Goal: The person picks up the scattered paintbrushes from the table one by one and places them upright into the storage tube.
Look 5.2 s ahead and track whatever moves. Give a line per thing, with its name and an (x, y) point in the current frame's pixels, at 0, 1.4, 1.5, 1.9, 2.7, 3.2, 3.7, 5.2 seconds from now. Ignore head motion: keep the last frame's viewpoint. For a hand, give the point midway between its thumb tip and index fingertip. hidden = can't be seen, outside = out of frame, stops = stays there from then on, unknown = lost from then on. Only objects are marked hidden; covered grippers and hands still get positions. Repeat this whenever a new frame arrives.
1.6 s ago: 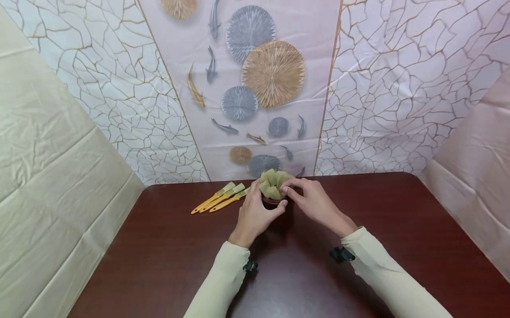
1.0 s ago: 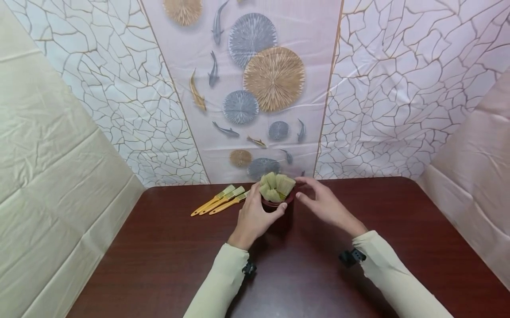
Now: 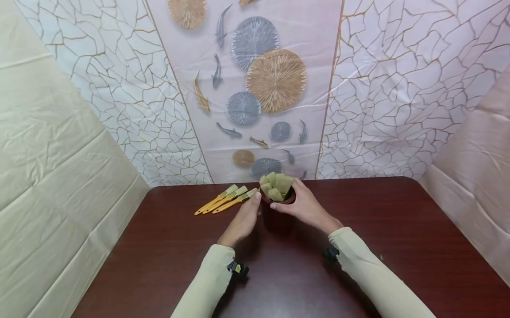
yellow-handled paintbrush: (235, 201) (244, 214) (246, 216) (250, 216) (254, 191) (260, 174) (285, 178) (289, 189)
dark red storage tube: (277, 211) (291, 212) (291, 211) (291, 212) (290, 211) (287, 211) (286, 211) (292, 208)
left hand: (265, 190) (249, 213) (251, 215) (257, 219) (261, 188) (266, 169) (291, 173) (298, 194)
right hand: (280, 191) (294, 192) (294, 192) (294, 192) (292, 191) (288, 189) (289, 191) (294, 191)

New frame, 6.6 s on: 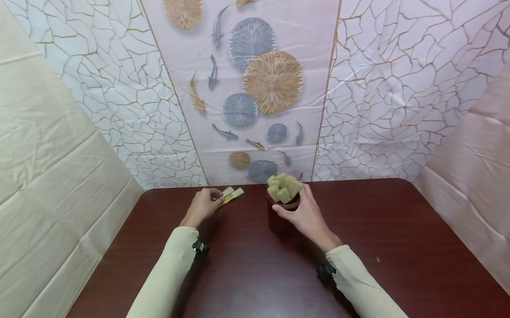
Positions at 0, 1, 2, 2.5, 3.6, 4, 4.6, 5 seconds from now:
yellow-handled paintbrush: (223, 201) (231, 215) (246, 206) (247, 194) (290, 178) (292, 181) (291, 185) hidden
dark red storage tube: (283, 213) (283, 212) (283, 213) (283, 213) (283, 215) (286, 211) (290, 210) (292, 208)
left hand: (230, 197) (233, 218) (250, 209) (253, 190) (291, 175) (293, 177) (301, 185) (298, 190)

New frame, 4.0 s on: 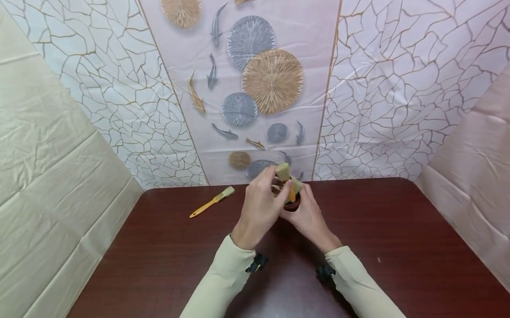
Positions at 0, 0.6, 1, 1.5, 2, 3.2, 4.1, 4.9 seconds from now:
yellow-handled paintbrush: (213, 201) (213, 201) (213, 201) (213, 201) (216, 198) (223, 217) (230, 209) (243, 177)
left hand: (293, 178) (301, 185) (299, 190) (265, 179) (225, 192) (233, 214) (242, 202) (254, 168)

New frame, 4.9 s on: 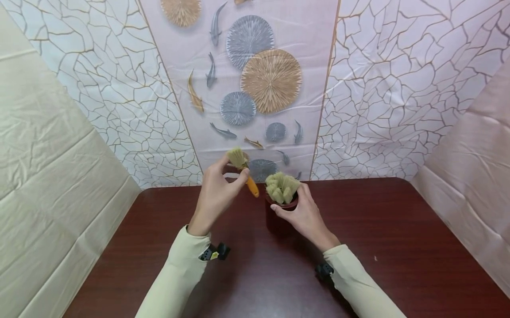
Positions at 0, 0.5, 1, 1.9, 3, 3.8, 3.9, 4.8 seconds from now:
yellow-handled paintbrush: (245, 173) (264, 159) (276, 167) (283, 183) (279, 182) (281, 184) (280, 184) (278, 162)
left hand: (253, 167) (269, 150) (281, 158) (289, 182) (281, 168) (288, 176) (289, 179) (272, 150)

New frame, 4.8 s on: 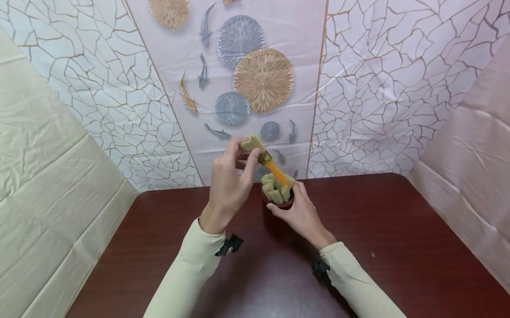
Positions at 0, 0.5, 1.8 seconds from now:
yellow-handled paintbrush: (268, 162) (282, 184) hidden
left hand: (264, 149) (284, 179) (276, 185)

